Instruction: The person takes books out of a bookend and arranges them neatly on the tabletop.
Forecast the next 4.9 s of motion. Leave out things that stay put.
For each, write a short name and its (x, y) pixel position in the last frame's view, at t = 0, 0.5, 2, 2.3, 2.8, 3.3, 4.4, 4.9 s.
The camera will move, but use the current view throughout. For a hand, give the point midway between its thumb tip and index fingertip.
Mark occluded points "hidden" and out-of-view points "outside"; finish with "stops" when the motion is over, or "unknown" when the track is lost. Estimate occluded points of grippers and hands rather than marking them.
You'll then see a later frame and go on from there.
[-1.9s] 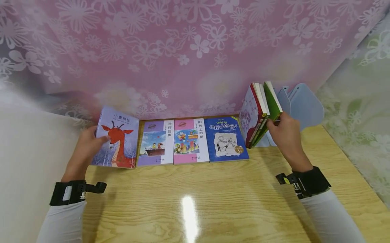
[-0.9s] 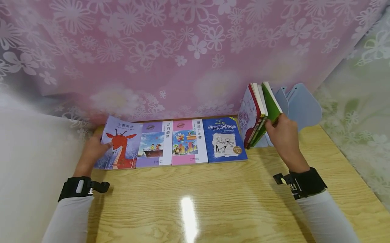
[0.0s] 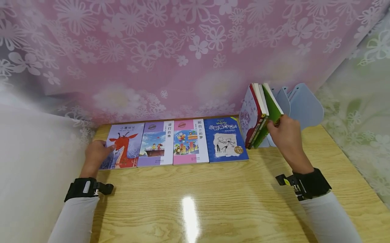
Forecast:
bright green and yellow book: (269, 113) (273, 120) (269, 140) (244, 143) (215, 149) (209, 150) (165, 144) (129, 157)
left hand: (114, 145) (116, 146) (195, 149) (206, 157) (214, 166) (211, 169) (148, 153) (115, 157)
right hand: (275, 124) (283, 127) (283, 152) (258, 153) (230, 158) (216, 158) (225, 149) (253, 132)

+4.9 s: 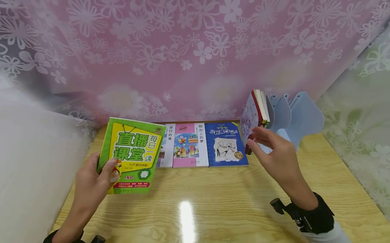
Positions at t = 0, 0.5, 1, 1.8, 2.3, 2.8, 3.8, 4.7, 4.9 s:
bright green and yellow book: (130, 157) (122, 177) (116, 190) (108, 203) (105, 205) (106, 205) (101, 206) stops
dark green Sherlock Holmes book: (265, 115) (265, 115) (261, 121) (267, 121) (267, 126) (268, 130) (280, 141) (224, 156) (217, 159)
left hand: (117, 157) (110, 170) (106, 181) (99, 197) (95, 205) (98, 194) (152, 170) (198, 175) (203, 176)
right hand: (253, 137) (271, 127) (267, 124) (271, 128) (273, 135) (276, 140) (295, 154) (239, 159) (233, 161)

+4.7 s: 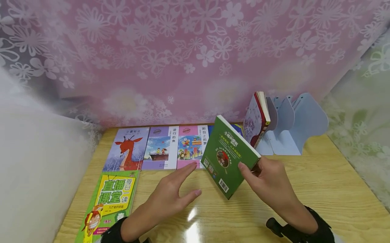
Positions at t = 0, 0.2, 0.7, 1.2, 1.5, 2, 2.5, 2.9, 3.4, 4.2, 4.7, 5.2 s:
dark green Sherlock Holmes book: (228, 157) (221, 159) (212, 158) (210, 159) (207, 163) (176, 179) (160, 192) (156, 197) (154, 203) stops
red Wimpy Kid book: (261, 122) (261, 122) (261, 122) (261, 122) (261, 122) (261, 122) (261, 122) (261, 122) (261, 123) (260, 123) (260, 126) (268, 135)
left hand: (202, 177) (208, 177) (214, 177) (203, 175) (196, 175) (170, 179) (150, 191) (144, 198) (146, 200) (142, 196) (141, 203) (140, 207)
right hand: (243, 160) (236, 162) (218, 164) (211, 166) (212, 169) (239, 153) (265, 136) (268, 131) (263, 127) (263, 125) (269, 129) (284, 135)

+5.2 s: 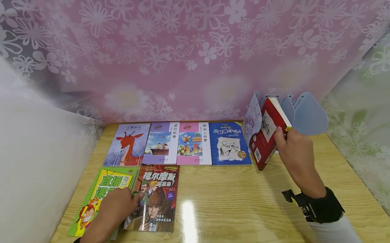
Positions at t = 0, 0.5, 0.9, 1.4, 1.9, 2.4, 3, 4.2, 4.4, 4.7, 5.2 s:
red Wimpy Kid book: (268, 133) (280, 138) (276, 142) (257, 150) (235, 154) (230, 152) (233, 158) (202, 193) (202, 194) (202, 197) (202, 201)
left hand: (140, 202) (146, 195) (168, 172) (199, 168) (229, 174) (231, 174) (220, 170) (195, 185) (191, 190) (188, 197) (187, 204)
right hand: (284, 133) (297, 141) (295, 145) (274, 148) (252, 152) (241, 158) (234, 164) (263, 150) (266, 149) (258, 155) (230, 195)

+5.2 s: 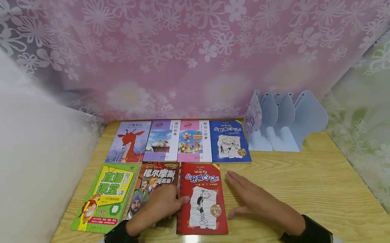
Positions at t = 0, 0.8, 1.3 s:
right hand: (229, 192) (218, 206) unknown

